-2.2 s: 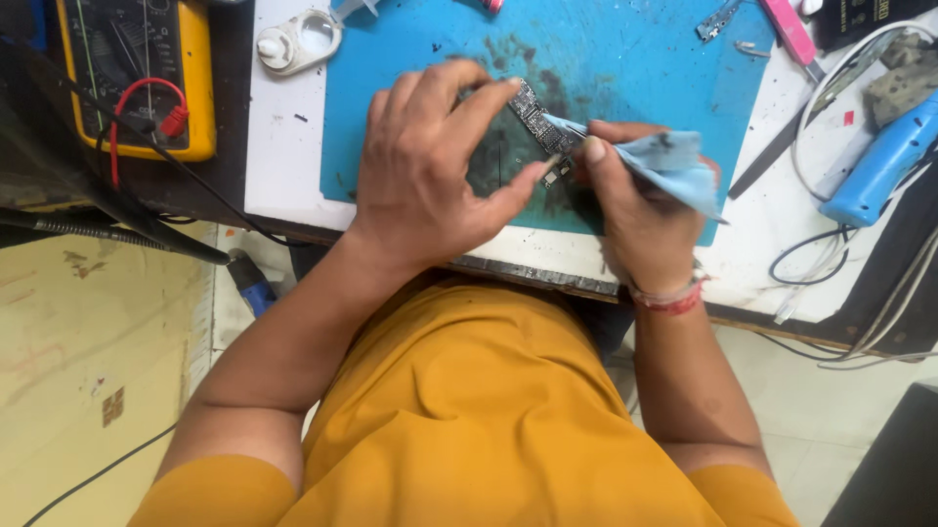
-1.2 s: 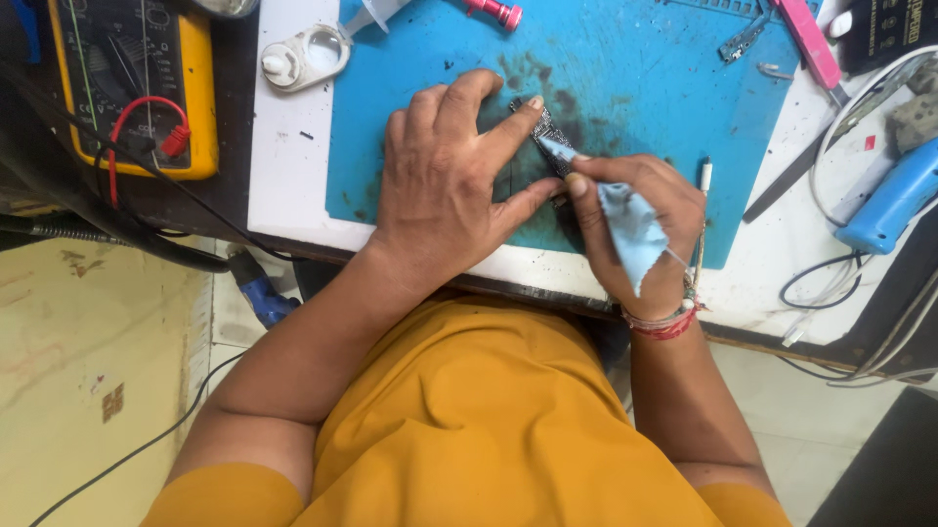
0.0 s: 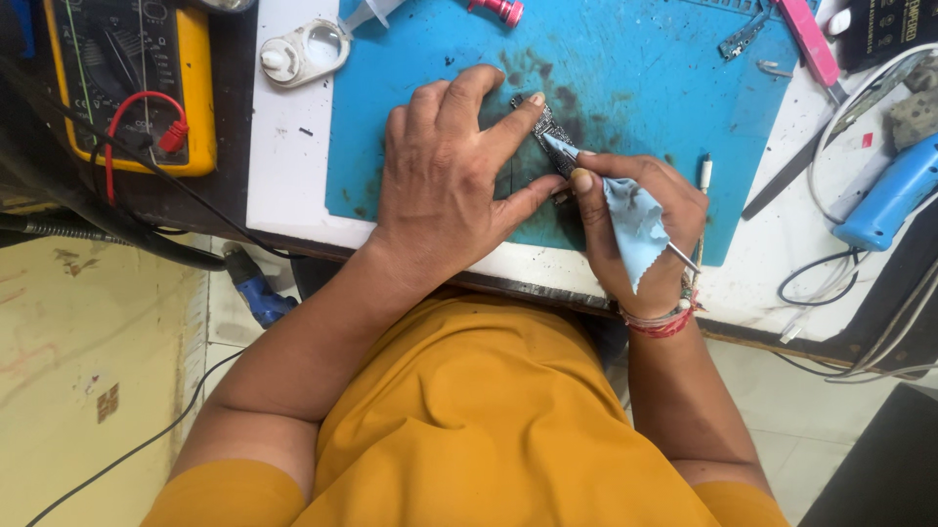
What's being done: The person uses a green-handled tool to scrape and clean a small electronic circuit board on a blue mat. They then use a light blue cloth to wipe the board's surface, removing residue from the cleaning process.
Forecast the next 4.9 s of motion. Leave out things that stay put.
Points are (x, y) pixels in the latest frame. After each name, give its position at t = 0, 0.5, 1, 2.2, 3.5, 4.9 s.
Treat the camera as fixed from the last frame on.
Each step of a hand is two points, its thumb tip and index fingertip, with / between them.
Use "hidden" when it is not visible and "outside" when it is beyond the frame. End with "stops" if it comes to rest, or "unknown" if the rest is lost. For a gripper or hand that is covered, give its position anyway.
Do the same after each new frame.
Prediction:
small dark circuit board: (550, 136) (548, 136) (549, 136) (548, 138) (563, 151) (529, 139)
light blue cloth: (632, 220) (635, 224) (631, 217) (622, 221) (692, 215) (639, 219)
metal tweezers: (621, 202) (623, 206) (624, 198) (618, 205) (672, 203) (626, 205)
left hand: (551, 189)/(535, 101) (550, 189)/(534, 100) (553, 188)/(535, 102) (551, 189)/(535, 101) (522, 156)/(552, 97) (519, 179)/(519, 147)
right hand: (575, 171)/(584, 161) (577, 171)/(583, 160) (579, 166)/(589, 152) (578, 166)/(584, 158) (642, 160)/(653, 148) (580, 172)/(593, 170)

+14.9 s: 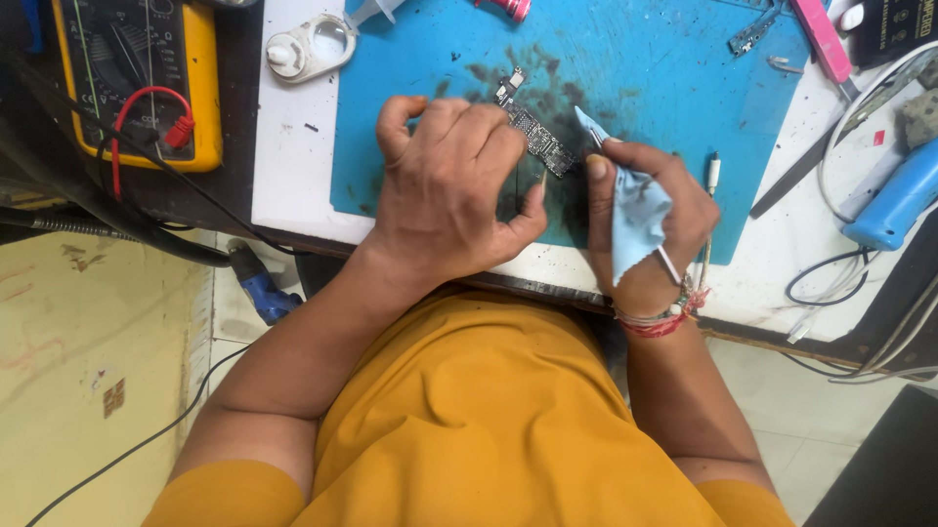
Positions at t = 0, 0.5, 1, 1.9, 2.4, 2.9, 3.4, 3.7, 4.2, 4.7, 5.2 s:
small dark circuit board: (535, 133) (546, 129) (546, 139) (555, 138) stops
light blue cloth: (635, 209) (669, 204) (646, 227) (613, 241) (609, 244) (602, 245) (615, 243) (604, 240) (596, 238) stops
metal tweezers: (630, 198) (651, 195) (628, 214) (605, 226) (602, 228) (596, 228) (606, 228) (600, 225) (593, 221) stops
left hand: (533, 190)/(513, 147) (547, 192)/(519, 107) (526, 185)/(508, 149) stops
right hand: (597, 156)/(613, 148) (613, 165)/(634, 154) (584, 179)/(605, 174) (564, 185)/(583, 183) (563, 189)/(581, 187) (559, 191)/(577, 189) (568, 188)/(584, 188) (563, 187)/(582, 187) (558, 188)/(574, 185) stops

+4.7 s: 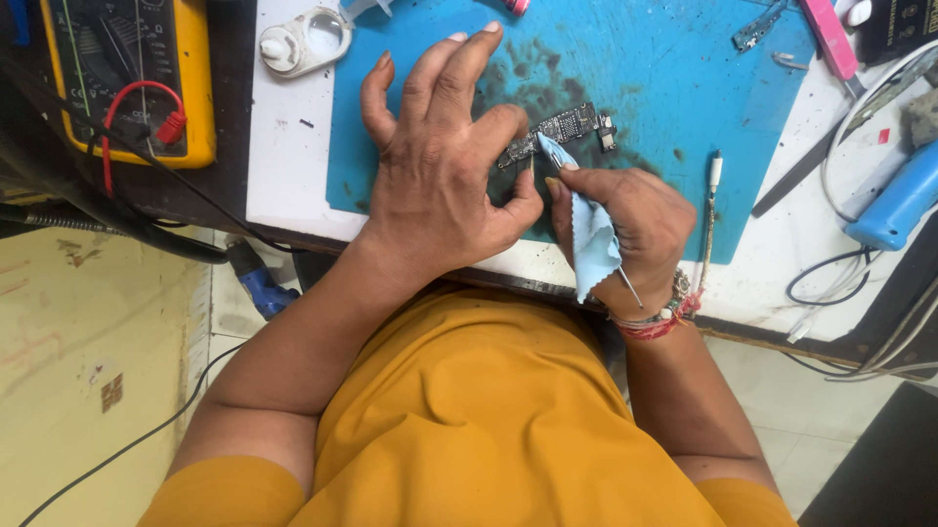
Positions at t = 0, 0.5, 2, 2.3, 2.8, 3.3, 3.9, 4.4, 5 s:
small dark circuit board: (557, 129) (557, 128) (557, 131) (556, 132) (558, 133) (556, 132) (561, 139) (541, 148) (544, 145)
light blue cloth: (592, 236) (590, 235) (612, 230) (612, 225) (609, 226) (610, 226) (639, 222) (647, 223) (623, 231)
metal tweezers: (591, 220) (589, 219) (605, 219) (605, 216) (604, 217) (605, 217) (626, 216) (631, 219) (611, 221)
left hand: (521, 173)/(505, 146) (520, 173)/(504, 146) (520, 173)/(507, 147) (519, 174)/(506, 148) (521, 174)/(507, 149) (520, 175)/(509, 145) (512, 166)/(516, 137) (545, 205)/(537, 113) (550, 206)/(543, 114)
right hand: (555, 186)/(571, 183) (555, 186)/(571, 183) (573, 174)/(587, 169) (567, 174)/(584, 170) (570, 175)/(585, 170) (571, 175)/(585, 170) (592, 167)/(607, 166) (589, 178)/(606, 175) (571, 183)/(586, 176)

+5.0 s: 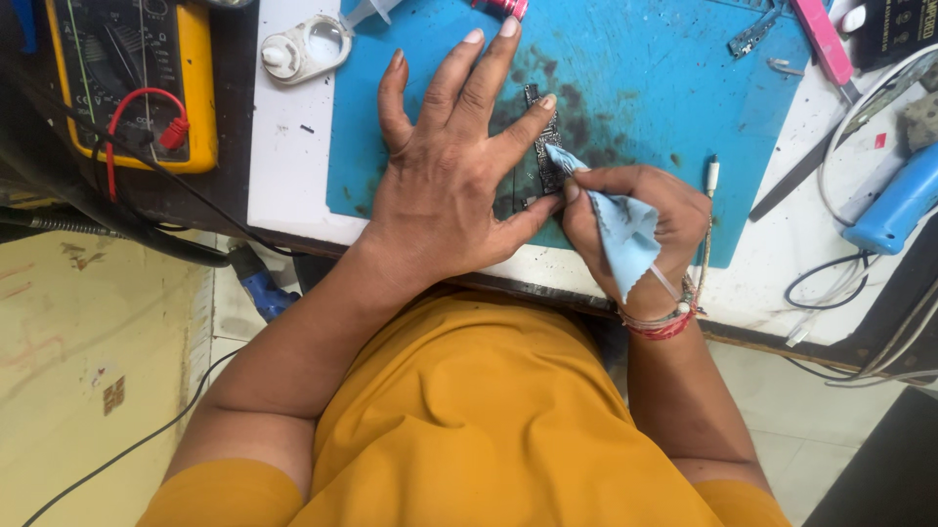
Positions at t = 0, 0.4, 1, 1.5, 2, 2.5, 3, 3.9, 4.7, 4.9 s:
light blue cloth: (624, 231) (634, 226) (633, 227) (628, 228) (631, 225) (647, 223) (634, 224) (634, 221) (631, 225) (666, 224)
metal tweezers: (613, 221) (621, 217) (622, 219) (618, 222) (621, 219) (633, 222) (621, 218) (620, 215) (618, 217) (646, 223)
left hand: (552, 206)/(546, 115) (552, 205)/(544, 116) (551, 204)/(543, 116) (550, 203)/(545, 115) (555, 201)/(549, 111) (540, 195)/(544, 122) (531, 185)/(519, 154) (528, 178)/(524, 147) (525, 168)/(526, 145) (529, 187)/(528, 140)
right hand: (573, 183)/(588, 176) (577, 182)/(590, 180) (581, 183)/(594, 176) (577, 183)/(592, 176) (584, 178)/(598, 174) (592, 179)/(610, 177) (579, 181)/(593, 174) (577, 179)/(592, 172) (580, 180)/(597, 177) (607, 176)/(625, 180)

